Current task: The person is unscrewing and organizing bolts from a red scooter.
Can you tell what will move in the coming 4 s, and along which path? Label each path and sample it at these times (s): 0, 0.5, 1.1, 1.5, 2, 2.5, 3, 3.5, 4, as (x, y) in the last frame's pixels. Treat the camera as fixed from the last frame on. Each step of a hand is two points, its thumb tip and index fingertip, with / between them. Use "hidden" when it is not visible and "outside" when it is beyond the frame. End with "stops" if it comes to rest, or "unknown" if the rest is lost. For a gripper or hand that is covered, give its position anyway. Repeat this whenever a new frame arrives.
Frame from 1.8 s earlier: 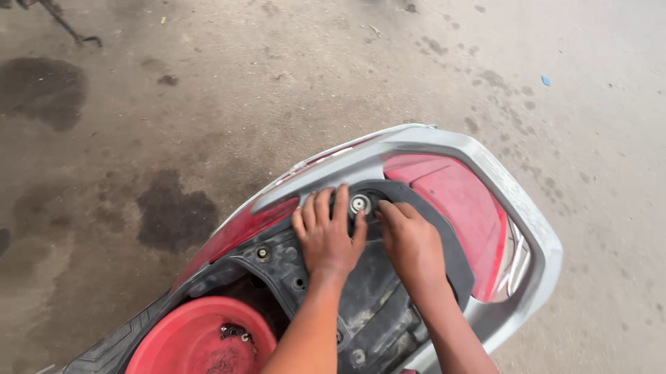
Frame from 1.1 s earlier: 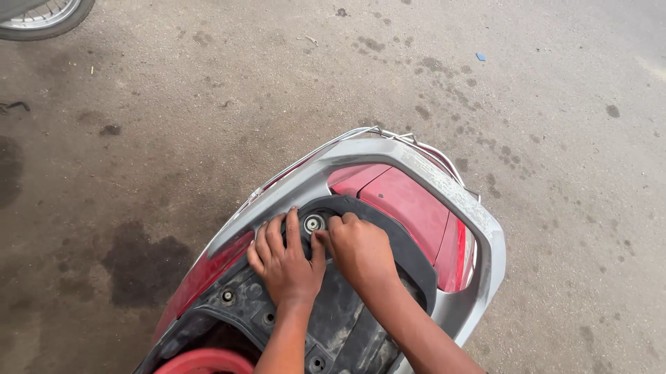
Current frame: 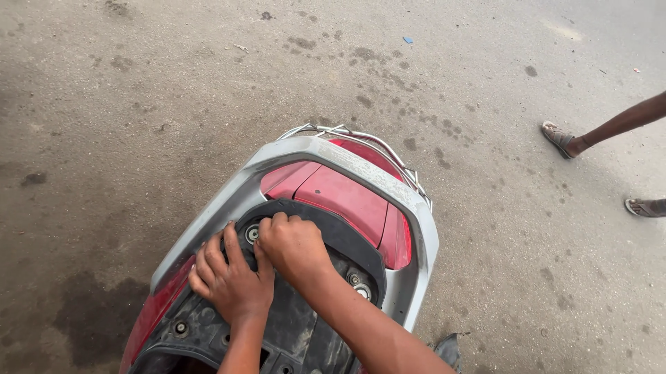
right hand: (260, 241)/(277, 237) (262, 243)/(276, 237) (269, 249)/(278, 240) (261, 248)/(275, 238) (267, 248)/(278, 234) (272, 246)/(277, 237) (279, 255)/(282, 248) stops

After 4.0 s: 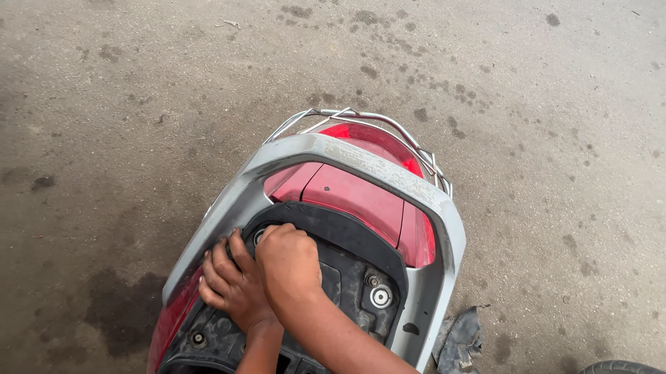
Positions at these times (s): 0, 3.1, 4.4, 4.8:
left hand: (258, 244)/(232, 231) outside (478, 350)/(442, 348) (463, 339)/(429, 336)
right hand: (285, 251)/(289, 239) outside outside outside

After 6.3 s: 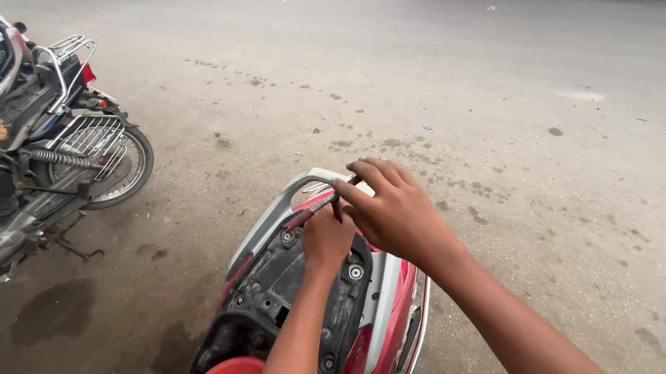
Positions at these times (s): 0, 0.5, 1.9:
T-handle socket wrench with dark red grips: (336, 206) (338, 198) outside
left hand: (347, 207)/(342, 212) (348, 194)/(346, 204) outside
right hand: (344, 212)/(339, 187) (368, 230)/(352, 184) outside

